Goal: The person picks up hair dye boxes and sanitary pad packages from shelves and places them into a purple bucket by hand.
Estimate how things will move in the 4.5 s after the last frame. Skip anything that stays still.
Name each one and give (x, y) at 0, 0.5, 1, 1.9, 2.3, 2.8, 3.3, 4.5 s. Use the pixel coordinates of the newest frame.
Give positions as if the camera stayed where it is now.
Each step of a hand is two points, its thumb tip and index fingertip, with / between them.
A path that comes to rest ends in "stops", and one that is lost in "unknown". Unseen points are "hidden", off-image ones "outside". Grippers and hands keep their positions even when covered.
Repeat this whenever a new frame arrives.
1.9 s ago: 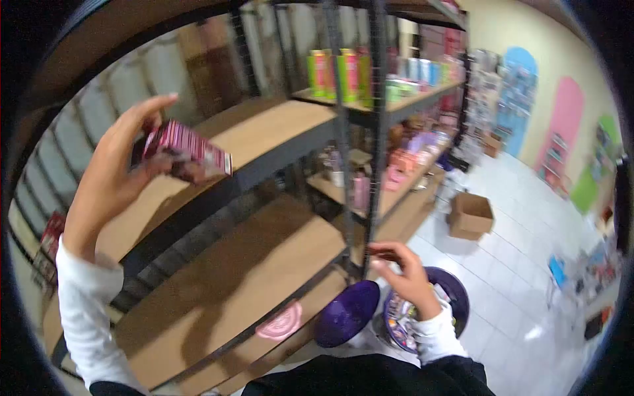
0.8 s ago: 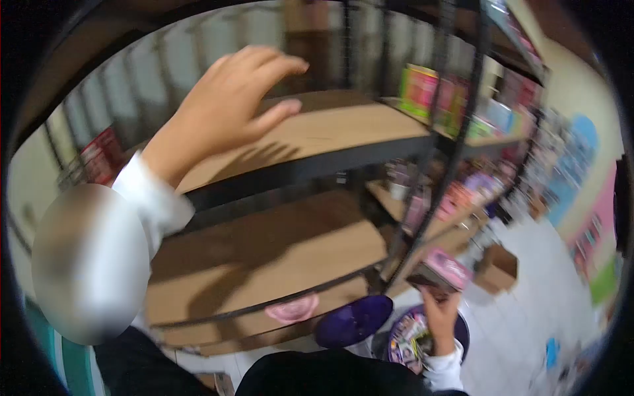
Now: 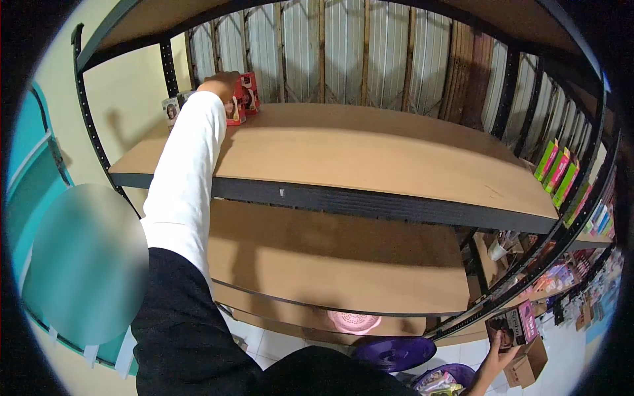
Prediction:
pink-maroon Sasha hair dye box: (512, 326) (510, 329) (521, 365) outside outside outside hidden hidden
red Sasha hair dye box: (234, 109) (257, 92) (534, 316) outside outside outside hidden hidden
left hand: (225, 90)/(233, 75) (258, 72)/(260, 65) (528, 311)/(549, 288) (457, 377)/(453, 379) (424, 388)/(420, 388) (427, 387)/(425, 386) (467, 343)/(475, 330) (244, 93)/(245, 78)
right hand: (499, 335)/(518, 328) (492, 337)/(508, 329) (509, 381)/(528, 362) outside outside outside (449, 377)/(454, 372) (511, 320)/(516, 312)

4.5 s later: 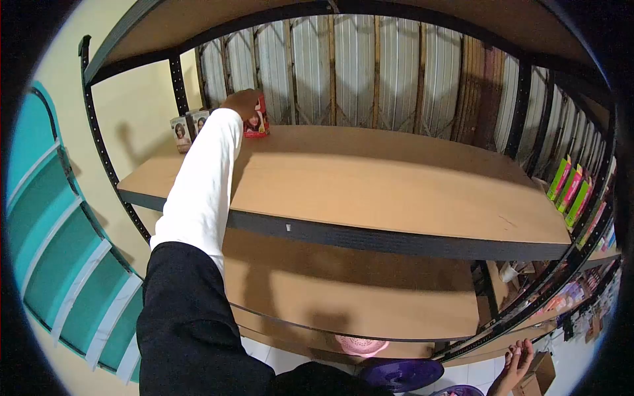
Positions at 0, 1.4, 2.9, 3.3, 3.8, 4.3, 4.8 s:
red Sasha hair dye box: (256, 117) (536, 294) (538, 360) outside outside outside outside
dark Miranda hair dye box: (199, 123) (199, 123) (542, 296) (528, 392) outside outside outside
left hand: (252, 115)/(254, 99) (278, 79)/(298, 51) (539, 285)/(566, 257) (539, 389)/(546, 381) outside outside outside
right hand: (518, 349)/(524, 340) (516, 317)/(538, 301) (512, 378)/(543, 354) outside outside outside outside

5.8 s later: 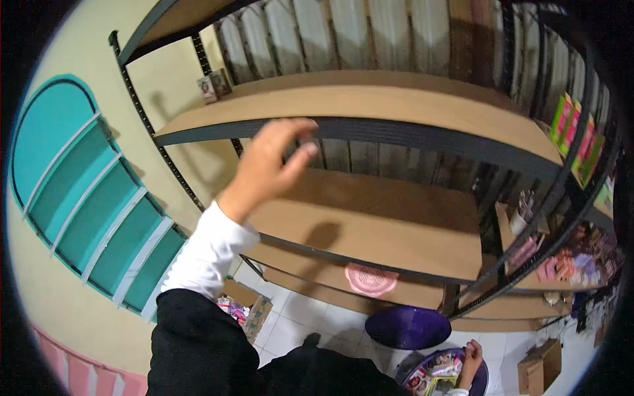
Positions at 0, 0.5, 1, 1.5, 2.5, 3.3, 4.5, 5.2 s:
gray Miranda hair dye box: (208, 89) (199, 89) (204, 90) (205, 62) (405, 110) (414, 127) (494, 395) (427, 385)
gray Miranda hair dye box: (222, 82) (222, 82) (222, 82) (221, 82) (219, 82) (224, 66) (486, 383) (423, 378)
left hand: (311, 150)/(311, 129) (188, 83)/(196, 72) (200, 83)/(207, 72) (205, 56)/(206, 43) (213, 76)/(218, 62) (216, 61)/(219, 51) (486, 343)/(489, 341) (421, 366)/(419, 366)
right hand: (468, 347)/(471, 342) (460, 276)/(474, 271) (428, 212)/(446, 198) (289, 104)/(289, 72) (390, 145)/(432, 112) (384, 154)/(436, 131) (485, 395)/(493, 393) (424, 388)/(430, 386)

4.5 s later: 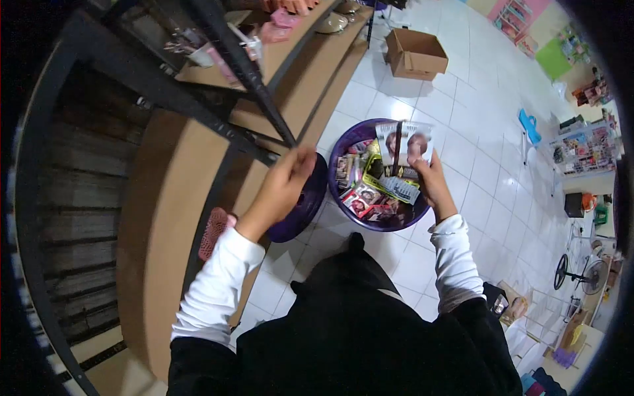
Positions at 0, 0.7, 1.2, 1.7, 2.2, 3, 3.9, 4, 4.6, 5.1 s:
gray Miranda hair dye box: (417, 146) (369, 190) (372, 197) stops
gray Miranda hair dye box: (390, 146) (360, 189) (363, 193) hidden hidden hidden hidden hidden hidden hidden
left hand: (309, 163)/(313, 151) (333, 215)/(333, 215) (343, 211)/(340, 211) (342, 207)/(338, 204) (332, 243)/(324, 234) (351, 264)/(344, 256) (388, 248)/(376, 252) (394, 232)/(382, 235) (438, 113)/(427, 116) (426, 157)/(420, 169)
right hand: (410, 160)/(413, 143) (371, 195)/(372, 185) (375, 205)/(377, 190) (386, 193)/(386, 186) (405, 222)/(409, 219) (462, 249)/(462, 246) (524, 204)/(521, 203) (524, 192)/(521, 191) (514, 125)/(511, 125) outside

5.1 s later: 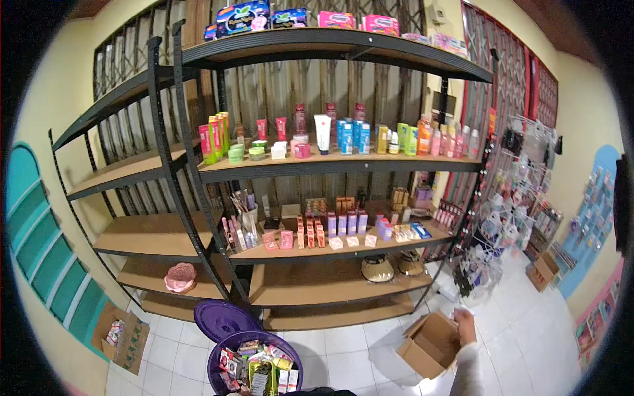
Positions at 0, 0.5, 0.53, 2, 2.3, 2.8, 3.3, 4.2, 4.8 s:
blue Relax Night sanitary pad package: (243, 18) (243, 18) (243, 18) hidden hidden (187, 323) (247, 364) (278, 381) (278, 381)
blue Relax Night sanitary pad package: (289, 19) (289, 19) (289, 19) hidden hidden hidden hidden hidden (260, 28)
left hand: (256, 382)/(251, 383) (247, 347)/(244, 350) (246, 345)/(243, 349) outside (229, 385)/(226, 388) (205, 366)/(210, 363) outside (241, 361)/(220, 357) (225, 298)/(203, 284)
right hand: (454, 316)/(454, 314) (332, 104)/(334, 86) (320, 92)/(323, 74) (238, 23)/(243, 17) (165, 70)/(168, 62) (201, 311)/(204, 308) (262, 358)/(263, 356) (212, 305)/(206, 303) (256, 32)/(260, 22)

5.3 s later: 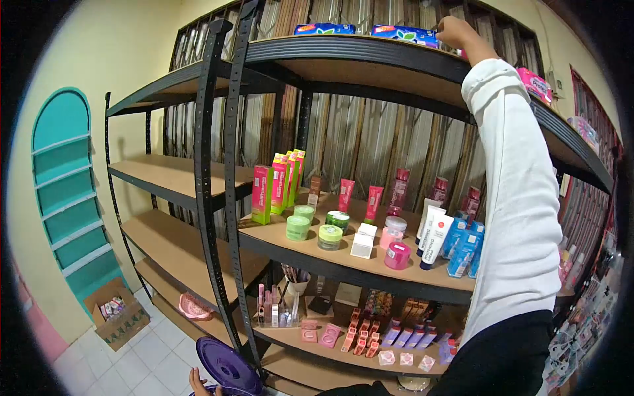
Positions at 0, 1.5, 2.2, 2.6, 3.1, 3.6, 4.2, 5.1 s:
blue Relax Night sanitary pad package: (404, 37) (404, 4) outside outside outside outside outside outside
left hand: (217, 389)/(196, 369) (190, 349)/(159, 323) outside outside outside outside outside outside
right hand: (439, 34)/(442, 26) outside (139, 372)/(136, 363) outside outside outside outside (258, 305)/(252, 286)

